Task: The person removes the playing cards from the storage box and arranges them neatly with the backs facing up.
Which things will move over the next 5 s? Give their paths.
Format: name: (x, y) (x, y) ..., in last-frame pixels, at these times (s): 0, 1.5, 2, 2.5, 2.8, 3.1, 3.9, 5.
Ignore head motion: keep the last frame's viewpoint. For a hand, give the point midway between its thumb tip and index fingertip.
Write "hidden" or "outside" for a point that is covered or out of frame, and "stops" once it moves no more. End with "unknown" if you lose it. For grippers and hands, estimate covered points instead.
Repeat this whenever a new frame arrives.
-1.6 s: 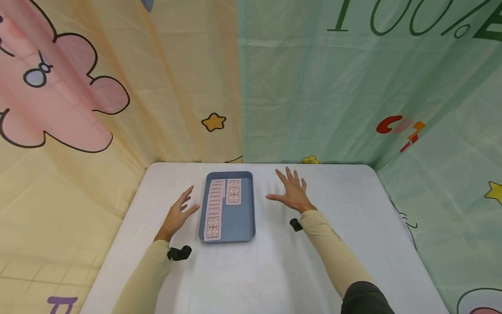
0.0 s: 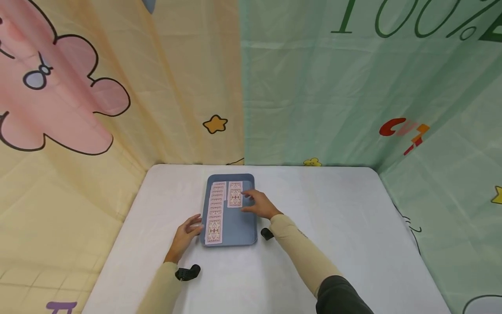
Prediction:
right hand: (239, 202) (219, 219) (215, 221) (214, 225) (214, 227) (214, 228) (215, 225) (216, 218)

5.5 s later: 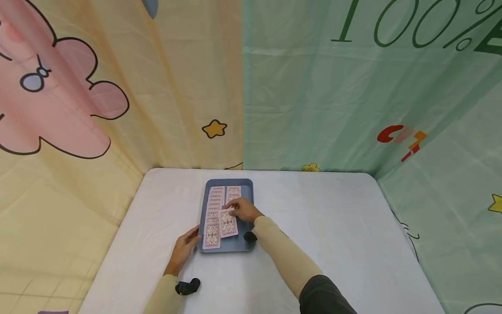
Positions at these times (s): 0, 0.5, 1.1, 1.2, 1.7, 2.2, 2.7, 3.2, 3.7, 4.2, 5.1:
pink-backed playing card: (228, 223) (238, 214) (251, 205) (253, 203) (264, 196) (268, 196) stops
right hand: (224, 213) (236, 204) (250, 194) (252, 192) (264, 187) (268, 186) (270, 188) (270, 189) (270, 188) (273, 189) (267, 191)

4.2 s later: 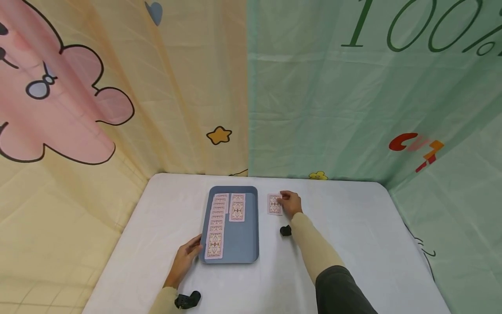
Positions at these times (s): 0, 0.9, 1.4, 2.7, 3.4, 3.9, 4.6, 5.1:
right hand: (278, 197) (272, 199) (261, 200) (224, 219) (217, 231) (216, 233) (215, 236) (214, 237)

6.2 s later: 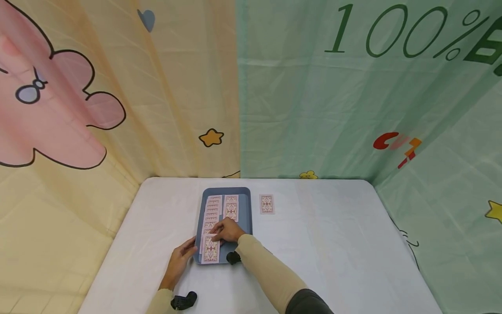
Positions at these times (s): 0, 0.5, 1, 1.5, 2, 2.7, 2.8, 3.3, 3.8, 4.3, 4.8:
pink-backed playing card: (210, 249) (215, 245) (225, 235) (234, 229) (245, 219) (263, 209) (267, 209) (278, 206) (285, 205) stops
right hand: (208, 239) (213, 236) (221, 225) (230, 218) (241, 209) (261, 199) (265, 198) (279, 197) (285, 196) stops

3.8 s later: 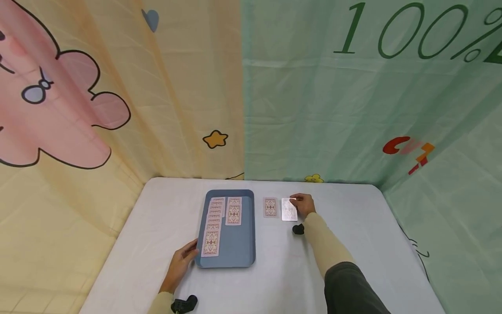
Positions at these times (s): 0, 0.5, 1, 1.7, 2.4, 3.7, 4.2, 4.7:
right hand: (289, 200) (289, 198) (290, 199) (291, 201) (273, 205) (239, 215) (227, 219) (217, 226)

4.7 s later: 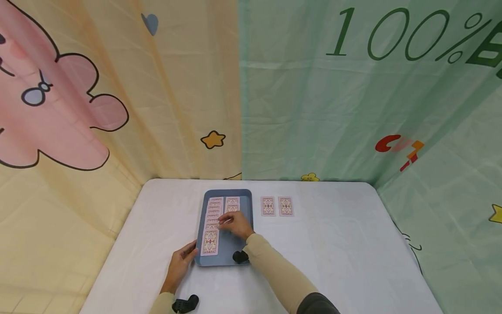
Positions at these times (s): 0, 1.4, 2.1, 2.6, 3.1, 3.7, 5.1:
pink-backed playing card: (210, 242) (210, 242) (210, 243) (210, 244) (212, 241) (218, 235) (247, 221)
right hand: (216, 225) (209, 238) (209, 238) (209, 238) (210, 232) (218, 225) (245, 211)

